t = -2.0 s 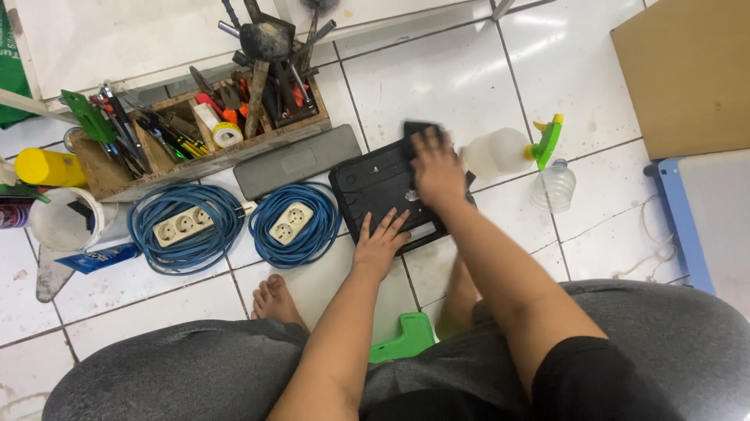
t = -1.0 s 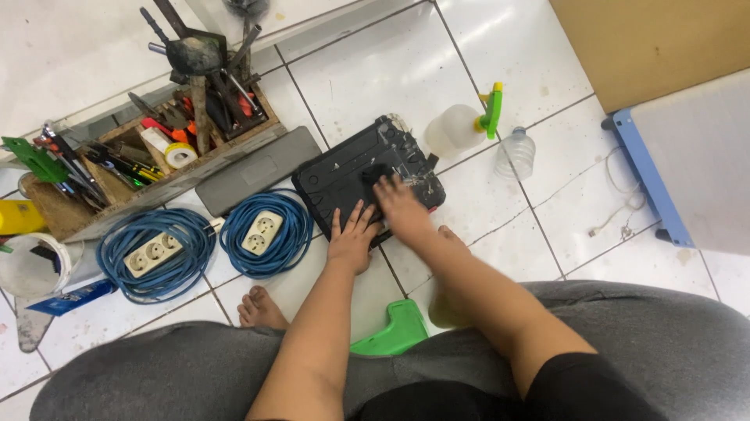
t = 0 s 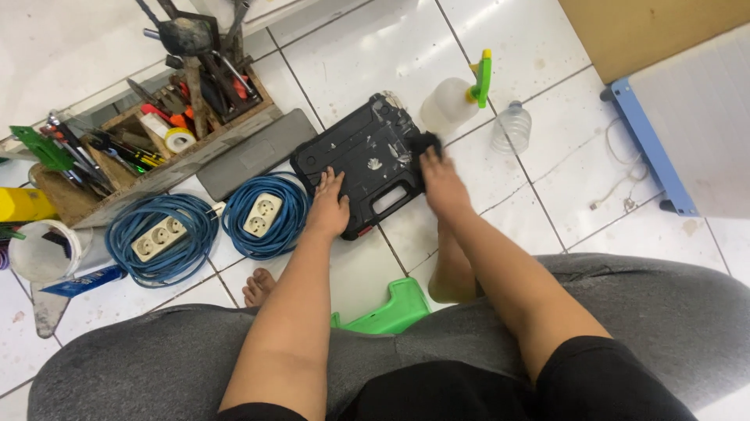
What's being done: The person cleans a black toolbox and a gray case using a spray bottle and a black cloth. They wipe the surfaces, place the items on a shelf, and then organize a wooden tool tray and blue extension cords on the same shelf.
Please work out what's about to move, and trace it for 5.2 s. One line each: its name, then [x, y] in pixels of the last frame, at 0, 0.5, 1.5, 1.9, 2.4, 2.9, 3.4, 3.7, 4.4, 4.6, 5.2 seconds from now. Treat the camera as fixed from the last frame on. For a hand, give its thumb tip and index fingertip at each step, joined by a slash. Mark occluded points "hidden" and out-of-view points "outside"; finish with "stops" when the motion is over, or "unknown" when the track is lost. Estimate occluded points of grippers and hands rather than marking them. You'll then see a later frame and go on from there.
black plastic toolbox: [361, 164] [361, 164] [361, 164] [361, 164] [361, 164] [365, 162] [374, 151] [381, 143] [364, 78] [359, 23] outside
black cloth: [424, 147] [418, 161] [369, 188] [400, 140] [339, 183] [337, 245] [350, 226] [349, 216] [331, 158] [319, 112] [300, 62]
left hand: [343, 196]/[340, 173] [346, 200]/[342, 174] [352, 196]/[343, 177] [350, 194]/[347, 174] [325, 182]/[320, 175] [341, 201]/[314, 202] [355, 173]/[327, 185] [357, 170]/[325, 179] [332, 107]/[300, 121] [318, 44]/[284, 62] outside/[281, 2]
right hand: [432, 180]/[422, 154] [432, 192]/[420, 171] [376, 205]/[360, 193] [413, 169]/[398, 148] [357, 178]/[346, 152] [397, 162]/[427, 179] [413, 149]/[410, 173] [424, 137]/[420, 161] [420, 76]/[412, 102] [418, 30]/[408, 62] outside/[397, 4]

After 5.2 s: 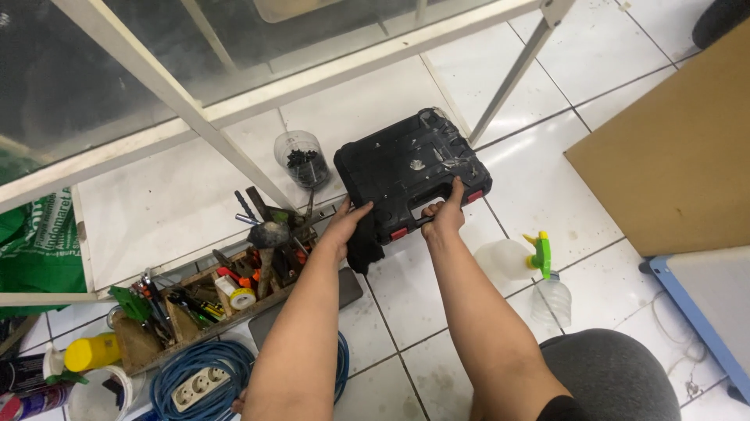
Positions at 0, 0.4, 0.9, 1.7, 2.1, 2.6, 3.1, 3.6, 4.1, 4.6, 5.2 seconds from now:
black plastic toolbox: [411, 172] [400, 155] [399, 155] [388, 120] [387, 113] [384, 103] [382, 100] [384, 100] [384, 100] [388, 92] [406, 89]
black cloth: [363, 247] [349, 254] [278, 276] [267, 213] [270, 210] [271, 210] [273, 212] [278, 217] [280, 216] [277, 209] [272, 214]
left hand: [379, 200]/[352, 195] [380, 222]/[353, 206] [313, 253]/[287, 225] [246, 157]/[229, 178] [245, 157]/[233, 180] [245, 159]/[234, 184] [252, 160]/[230, 175] [252, 165]/[227, 168] [255, 166]/[231, 171] [251, 161]/[233, 178] [244, 168]/[222, 183]
right hand: [456, 177]/[447, 198] [442, 163]/[423, 185] [410, 191]/[437, 190] [398, 154]/[415, 156] [397, 146]/[413, 149] [398, 139]/[413, 140] [395, 137]/[412, 129] [385, 153]/[396, 146] [382, 161]/[388, 141] [380, 145]/[383, 130] [393, 142]/[397, 133]

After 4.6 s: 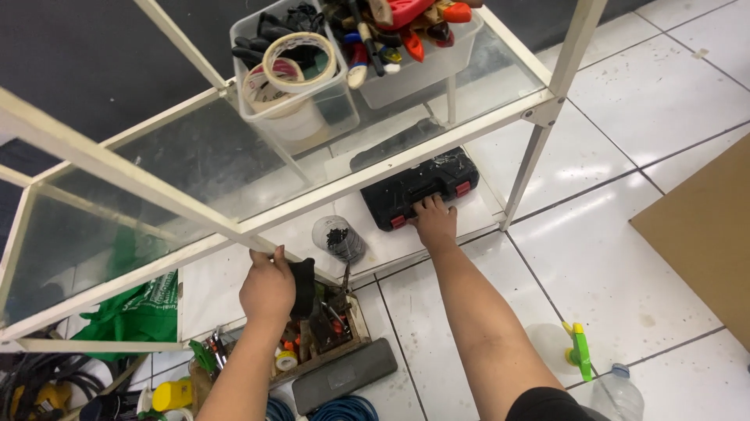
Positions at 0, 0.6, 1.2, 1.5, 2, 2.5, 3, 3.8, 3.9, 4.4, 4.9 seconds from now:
black plastic toolbox: [414, 173] [432, 168] [432, 167] [431, 167] [418, 205] stops
black cloth: [302, 287] [300, 290] [302, 289] [305, 290] [319, 341] [366, 420] [357, 419] outside outside outside [347, 417]
long gray case: [343, 375] [343, 375] [343, 375] [343, 375] [343, 375] [343, 375] [343, 375] [343, 375] [347, 377] [353, 386] [391, 389]
left hand: [280, 248]/[270, 260] [277, 252]/[263, 263] [277, 254]/[263, 263] [281, 251]/[260, 256] [317, 294]/[296, 289] [366, 408]/[362, 393] [346, 403]/[346, 397] [308, 418]/outside [304, 420]/outside outside [318, 413]/[325, 412]
right hand: [411, 219]/[415, 203] [424, 215]/[430, 205] [423, 216]/[431, 202] [429, 221]/[437, 199] [359, 283]/[364, 280] [354, 420]/[367, 378] [347, 416]/[351, 409] [360, 403]/[351, 382] [361, 399]/[347, 370] [376, 407]/[369, 362] outside/[425, 386]

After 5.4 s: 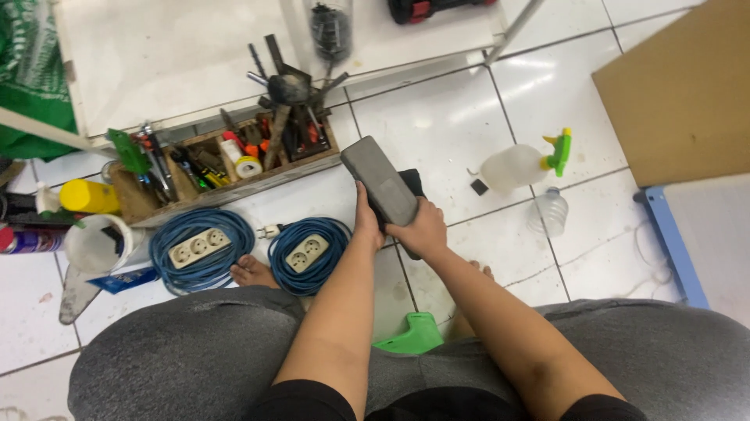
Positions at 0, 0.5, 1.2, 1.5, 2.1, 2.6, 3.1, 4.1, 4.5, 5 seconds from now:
black cloth: [410, 184] [408, 204] [427, 205] [427, 205] [365, 160] [337, 161] [342, 156] [371, 199] [368, 197] [383, 191]
long gray case: [383, 186] [392, 212] [401, 213] [402, 211] [343, 172] [319, 172] [323, 169] [343, 200] [344, 203] [361, 197]
spray bottle with green trigger: [520, 165] [520, 165] [507, 162] [503, 161] [405, 198] [391, 211] [430, 232] [405, 206] [427, 165] [452, 162]
left hand: [361, 164]/[376, 183] [400, 191]/[374, 203] [423, 180]/[397, 197] [421, 180]/[393, 194] [340, 147]/[323, 153] [309, 154]/[300, 155] [308, 150]/[299, 158] [323, 177]/[330, 180] [332, 177]/[338, 183] [351, 167]/[353, 176]
right hand: [379, 228]/[416, 202] [445, 208]/[461, 214] [520, 148]/[536, 135] [505, 138]/[519, 129] [376, 158]/[381, 164] [343, 188]/[355, 194] [385, 226]/[396, 226] [367, 184]/[375, 180] [428, 126]/[433, 125] [437, 164]/[488, 153]

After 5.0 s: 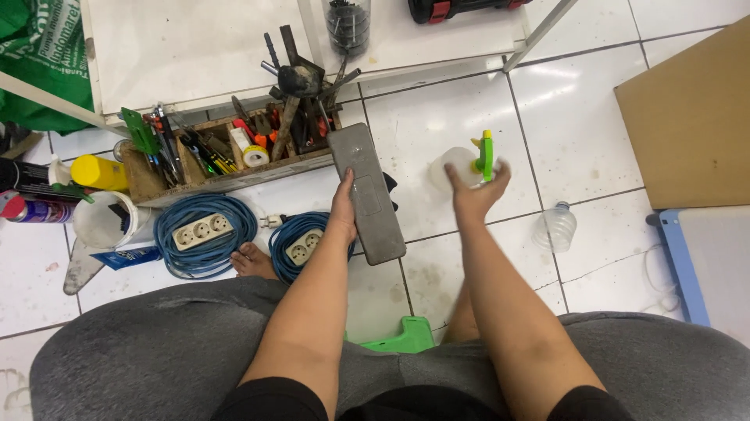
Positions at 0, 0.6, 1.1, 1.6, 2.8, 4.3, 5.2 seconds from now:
black cloth: [389, 189] [353, 151] [312, 107] [358, 115] [304, 68] [342, 110] [346, 127]
long gray case: [367, 194] [373, 191] [372, 155] [367, 138] [352, 157] [355, 145] [348, 149]
left hand: [359, 163]/[361, 172] [340, 162]/[352, 168] [340, 125]/[344, 118] [379, 137]/[375, 115] [333, 91]/[335, 58] [347, 130]/[349, 92] [354, 136]/[357, 97]
right hand: [447, 166]/[501, 159] [362, 175]/[378, 185] [353, 139]/[380, 134] [390, 115]/[348, 132] [353, 125]/[339, 143] [379, 114]/[344, 132] [364, 122]/[333, 141]

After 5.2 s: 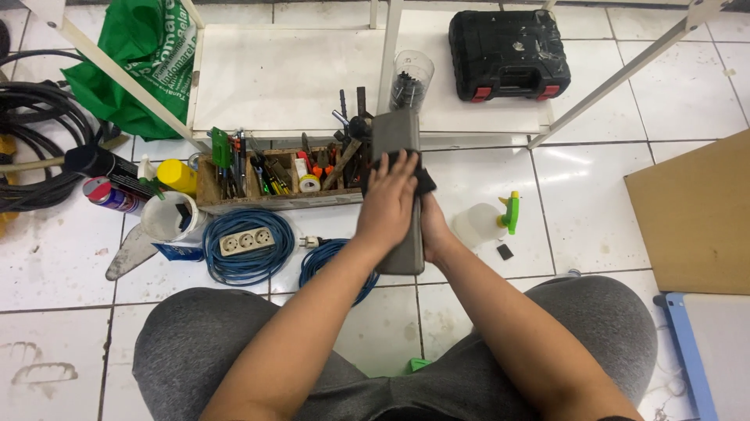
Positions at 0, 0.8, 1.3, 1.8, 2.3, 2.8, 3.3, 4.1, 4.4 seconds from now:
black cloth: [404, 175] [404, 189] [356, 137] [405, 194] [371, 180] [386, 180] [388, 173] [309, 148] [230, 179]
long gray case: [398, 193] [398, 201] [386, 215] [410, 186] [401, 176] [423, 172] [420, 177] [404, 190] [400, 189]
left hand: [411, 183]/[417, 154] [414, 193]/[414, 173] [348, 145]/[344, 130] [403, 188]/[401, 182] [397, 180]/[383, 168] [404, 173]/[401, 172] [406, 177]/[399, 149] [322, 154]/[314, 143] [229, 205]/[194, 139]
right hand: [418, 174]/[385, 185] [403, 188]/[377, 196] [386, 199]/[378, 202] [414, 165]/[416, 156] [397, 181]/[439, 155] [414, 166]/[432, 157] [413, 183]/[430, 157] [387, 198]/[406, 168] [385, 191]/[405, 167]

